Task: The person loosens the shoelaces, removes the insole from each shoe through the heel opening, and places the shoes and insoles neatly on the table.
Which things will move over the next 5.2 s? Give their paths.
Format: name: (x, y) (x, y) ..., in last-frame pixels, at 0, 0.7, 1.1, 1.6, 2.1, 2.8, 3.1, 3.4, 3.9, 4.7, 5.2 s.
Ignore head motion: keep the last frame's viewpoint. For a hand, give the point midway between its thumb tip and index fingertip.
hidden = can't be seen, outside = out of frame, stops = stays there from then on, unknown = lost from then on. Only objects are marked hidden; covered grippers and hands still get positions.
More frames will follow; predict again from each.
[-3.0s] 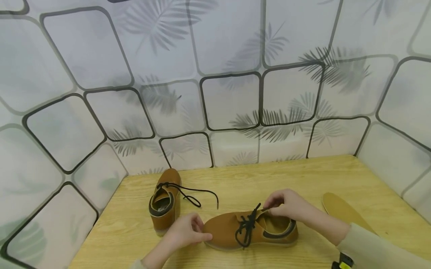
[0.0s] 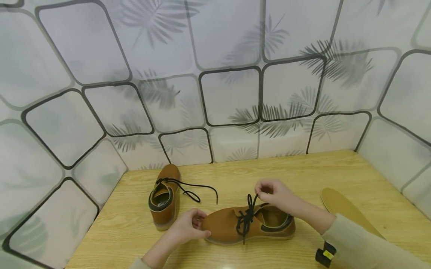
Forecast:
right hand: (258, 197) (253, 208) (256, 201) (253, 202) (252, 208) (256, 199) (253, 207) (252, 209) (255, 199) (254, 206) (257, 195)

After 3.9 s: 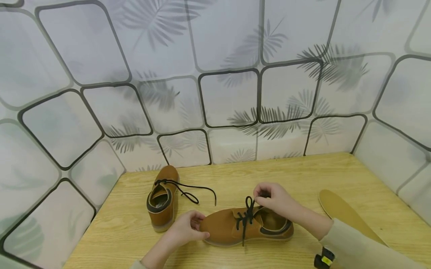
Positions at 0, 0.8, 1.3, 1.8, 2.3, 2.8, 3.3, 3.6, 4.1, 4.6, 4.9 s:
right hand: (254, 200) (253, 207) (255, 195) (253, 190) (244, 197) (237, 209) (242, 216) (245, 214) (253, 199) (245, 212) (246, 212)

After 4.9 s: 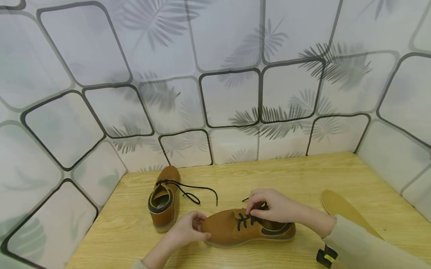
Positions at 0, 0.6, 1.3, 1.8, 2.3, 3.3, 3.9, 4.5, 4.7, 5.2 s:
right hand: (248, 213) (249, 207) (248, 212) (248, 203) (248, 212) (249, 211) (250, 204) (251, 209) (252, 202) (251, 207)

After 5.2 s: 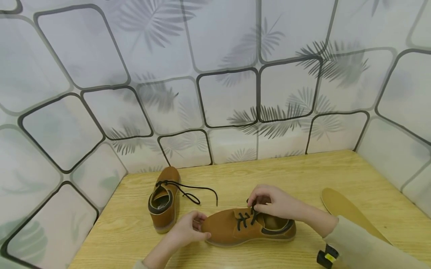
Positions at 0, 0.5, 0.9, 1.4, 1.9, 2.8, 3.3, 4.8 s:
right hand: (251, 206) (250, 200) (253, 191) (251, 203) (252, 195) (251, 203) (256, 189) (253, 198)

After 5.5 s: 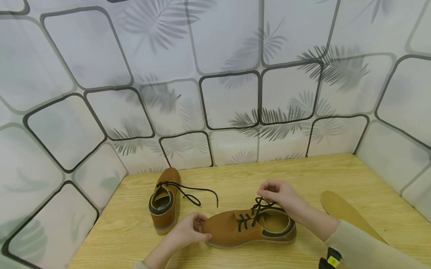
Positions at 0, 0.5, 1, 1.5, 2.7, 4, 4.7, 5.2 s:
right hand: (257, 193) (254, 202) (259, 188) (265, 181) (262, 186) (263, 198) (262, 211) (262, 218)

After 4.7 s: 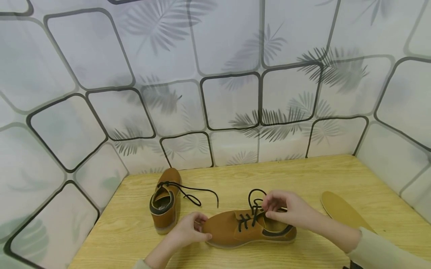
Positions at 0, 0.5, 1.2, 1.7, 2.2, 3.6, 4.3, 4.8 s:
right hand: (263, 211) (263, 218) (263, 223) (268, 224) (271, 225) (264, 224) (261, 220) (260, 215)

